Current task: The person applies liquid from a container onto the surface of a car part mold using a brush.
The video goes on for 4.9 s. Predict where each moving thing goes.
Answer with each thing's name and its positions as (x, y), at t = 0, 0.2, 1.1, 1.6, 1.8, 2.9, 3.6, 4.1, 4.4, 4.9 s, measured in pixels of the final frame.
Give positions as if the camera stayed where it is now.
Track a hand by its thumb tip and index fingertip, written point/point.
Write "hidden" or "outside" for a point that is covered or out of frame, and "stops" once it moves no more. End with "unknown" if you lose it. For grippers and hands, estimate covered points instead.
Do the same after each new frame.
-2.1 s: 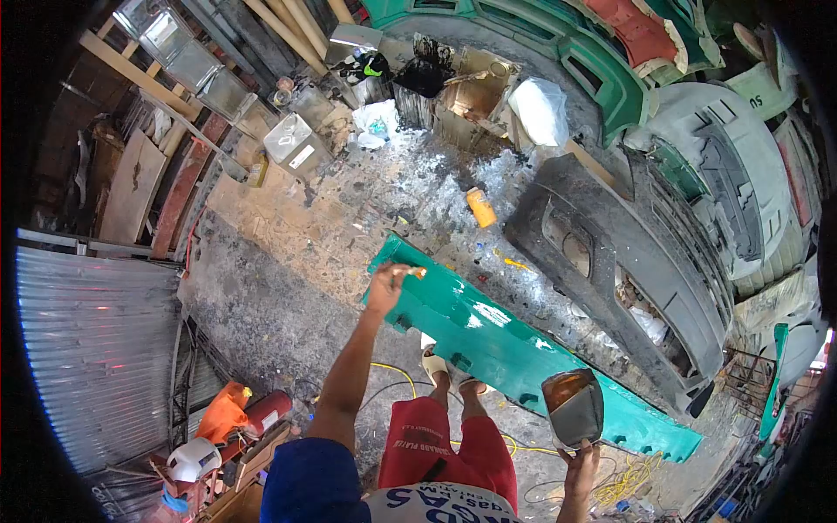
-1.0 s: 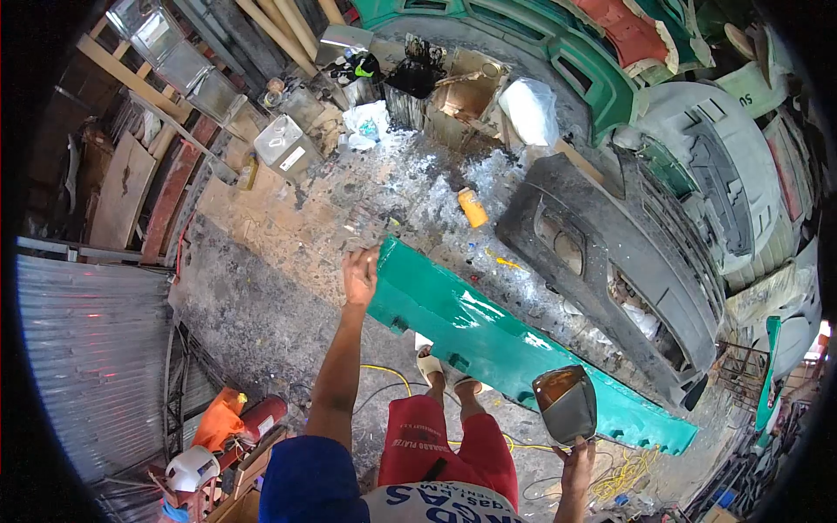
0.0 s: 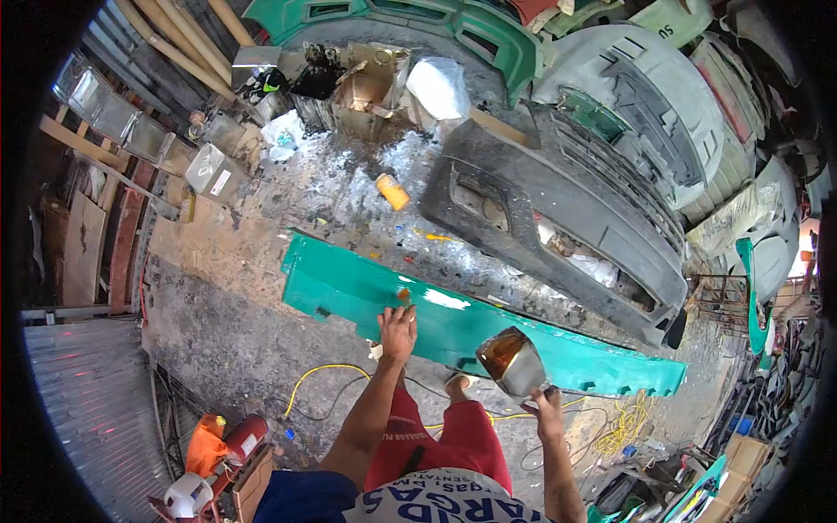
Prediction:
small wooden-handled paintbrush: (404, 302) (469, 322) (474, 314) (524, 335) (532, 340) (469, 316) (493, 330) (406, 307) (468, 341) (390, 301)
cut-open metal can with handle: (513, 362) (523, 355) (558, 352) (588, 368) (591, 370) (597, 368) (573, 364) (524, 356) (492, 350) (495, 335)
left hand: (411, 316)/(411, 304) (461, 332)/(464, 323) (463, 324)/(464, 316) (523, 354)/(528, 339) (526, 352)/(531, 339) (465, 324)/(467, 317) (492, 335)/(498, 330) (393, 308)/(395, 305) (467, 346)/(470, 341) (376, 302)/(379, 298)
right hand: (534, 389)/(538, 382) (538, 376)/(544, 372) (572, 369)/(572, 367) (606, 386)/(605, 386) (610, 388)/(608, 387) (617, 388)/(615, 383) (597, 379)/(596, 376) (542, 378)/(547, 369) (505, 366)/(515, 364) (509, 354)/(514, 349)

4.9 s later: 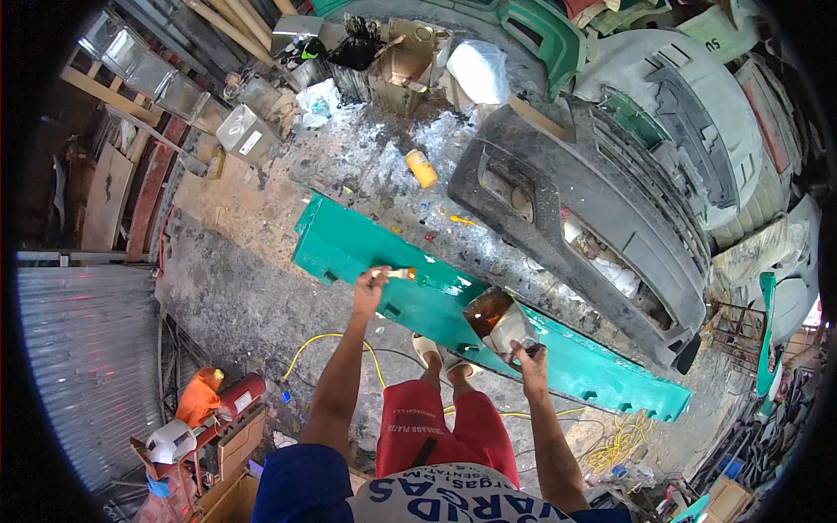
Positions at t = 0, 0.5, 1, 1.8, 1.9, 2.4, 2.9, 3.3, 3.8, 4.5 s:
small wooden-handled paintbrush: (399, 273) (453, 296) (395, 269) (491, 324) (456, 304) (532, 349) (397, 281) (493, 331) (448, 311) (566, 363)
cut-open metal can with handle: (501, 324) (542, 346) (569, 359) (596, 372) (602, 375) (623, 380) (627, 373) (629, 375) (637, 378) (645, 388)
left hand: (385, 273)/(388, 269) (461, 313)/(462, 301) (386, 273)/(390, 268) (488, 328)/(493, 321) (452, 310)/(456, 304) (533, 355)/(536, 347) (392, 284)/(395, 277) (497, 347)/(499, 334) (439, 315)/(441, 311) (563, 370)/(567, 362)
right hand: (513, 346)/(519, 343) (562, 374)/(563, 372) (587, 388)/(587, 385) (611, 399)/(612, 394) (617, 402)/(618, 397) (638, 405)/(636, 398) (643, 401)/(640, 393) (645, 403)/(641, 396) (655, 406)/(651, 395) (661, 407)/(660, 399)

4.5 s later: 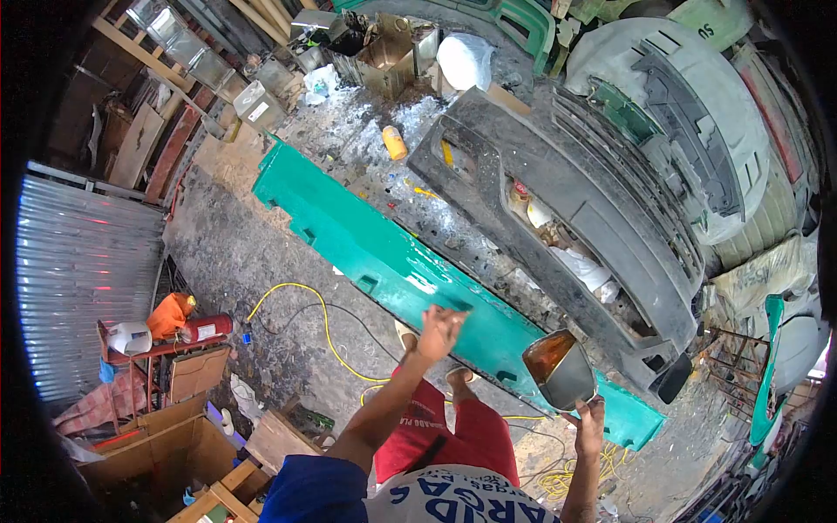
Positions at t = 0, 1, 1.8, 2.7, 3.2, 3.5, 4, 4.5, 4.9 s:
small wooden-handled paintbrush: (459, 315) (422, 292) (466, 329) (502, 355) (481, 325) (443, 279) (476, 305) (479, 309) (417, 268)
cut-open metal can with handle: (561, 370) (555, 373) (565, 381) (548, 374) (515, 349) (535, 358) (579, 396) (597, 410) (595, 412)
left hand: (455, 322)/(462, 315) (415, 294)/(419, 290) (468, 336)/(471, 329) (489, 359)/(495, 352) (469, 328)/(474, 324) (427, 283)/(432, 278) (474, 322)/(479, 308) (467, 313)/(472, 310) (415, 278)/(416, 271)
right hand: (580, 402)/(586, 393) (578, 399)/(580, 396) (585, 407)/(588, 402) (566, 395)/(571, 391) (528, 372)/(534, 369) (547, 379)/(550, 378) (593, 422)/(591, 419) (612, 436)/(611, 433) (611, 438)/(608, 434)

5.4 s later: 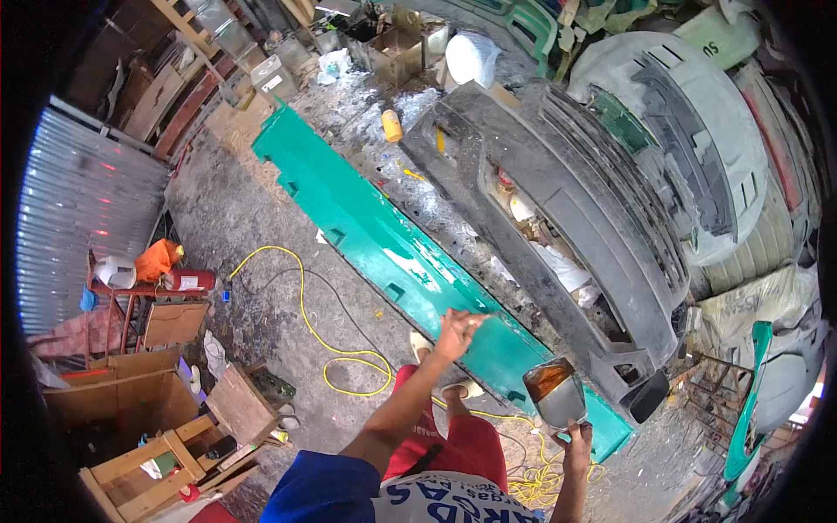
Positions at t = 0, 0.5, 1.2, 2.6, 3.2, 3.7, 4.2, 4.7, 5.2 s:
small wooden-handled paintbrush: (479, 318) (381, 234) (349, 199) (492, 333) (483, 311) (549, 396) (514, 342) (495, 325) (475, 314)
cut-open metal can with handle: (556, 395) (538, 371) (523, 361) (554, 396) (559, 404) (557, 402) (572, 397) (594, 419) (592, 414)
left hand: (476, 325)/(482, 317) (380, 244)/(384, 232) (349, 206)/(353, 202) (489, 341)/(494, 331) (482, 327)/(485, 313) (548, 400)/(553, 395) (505, 343)/(507, 339) (492, 338)/(496, 327) (467, 317)/(473, 312)
right hand: (573, 422)/(574, 421) (555, 402)/(558, 399) (541, 387)/(546, 388) (569, 422)/(571, 420) (573, 427)/(577, 423) (562, 420)/(571, 412) (581, 416)/(587, 412) (607, 436)/(606, 435) (606, 435)/(604, 436)

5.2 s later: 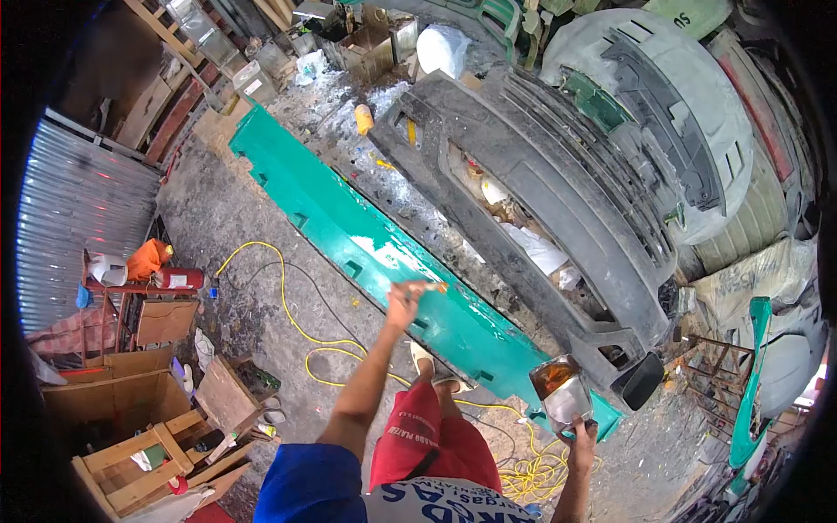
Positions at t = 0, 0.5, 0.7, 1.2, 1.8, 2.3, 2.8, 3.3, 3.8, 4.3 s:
small wooden-handled paintbrush: (429, 286) (412, 279) (453, 314) (473, 335) (360, 251) (408, 283) (430, 298) (442, 310) (502, 363) (464, 337)
cut-open metal can with handle: (561, 392) (540, 391) (531, 381) (502, 361) (533, 373) (550, 386) (553, 398) (566, 424) (561, 415) (552, 410)
left hand: (420, 289)/(426, 285) (411, 296)/(417, 286) (449, 322)/(456, 315) (460, 331)/(465, 329) (359, 256)/(361, 249) (400, 284)/(406, 282) (429, 313)/(434, 302) (437, 311)/(440, 307) (504, 372)/(508, 367) (464, 345)/(466, 337)
right hand: (578, 416)/(578, 417) (554, 414)/(558, 411) (539, 408)/(551, 406) (508, 387)/(521, 385) (543, 404)/(548, 404) (560, 415)/(561, 414) (563, 428)/(564, 427) (575, 448)/(581, 443) (571, 437)/(579, 428) (560, 432)/(571, 425)

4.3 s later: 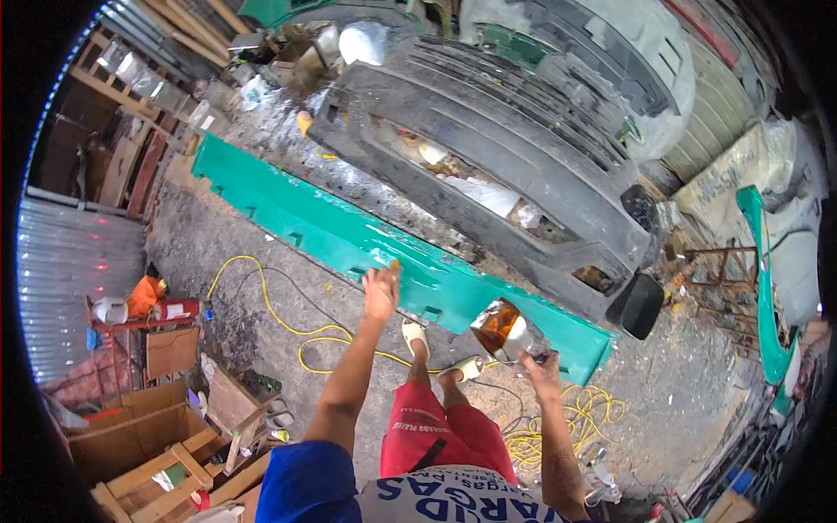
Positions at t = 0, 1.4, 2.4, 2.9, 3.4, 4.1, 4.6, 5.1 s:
small wooden-handled paintbrush: (394, 271) (462, 280) (474, 291) (426, 273) (374, 248) (362, 252) (342, 243) (462, 304)
cut-open metal can with handle: (507, 332) (549, 363) (562, 373) (556, 367) (537, 352) (504, 329) (505, 333) (543, 366)
left hand: (394, 277)/(396, 271) (461, 298)/(463, 286) (473, 299)/(477, 292) (429, 290)/(433, 274) (369, 251)/(372, 248) (357, 257)/(364, 252) (345, 254)/(347, 245) (464, 321)/(468, 310)
right hand: (520, 355)/(538, 348) (560, 387)/(569, 386) (578, 395)/(582, 393) (572, 390)/(580, 387) (552, 377)/(565, 374) (520, 355)/(537, 356) (520, 359)/(533, 359) (557, 397)/(561, 399)

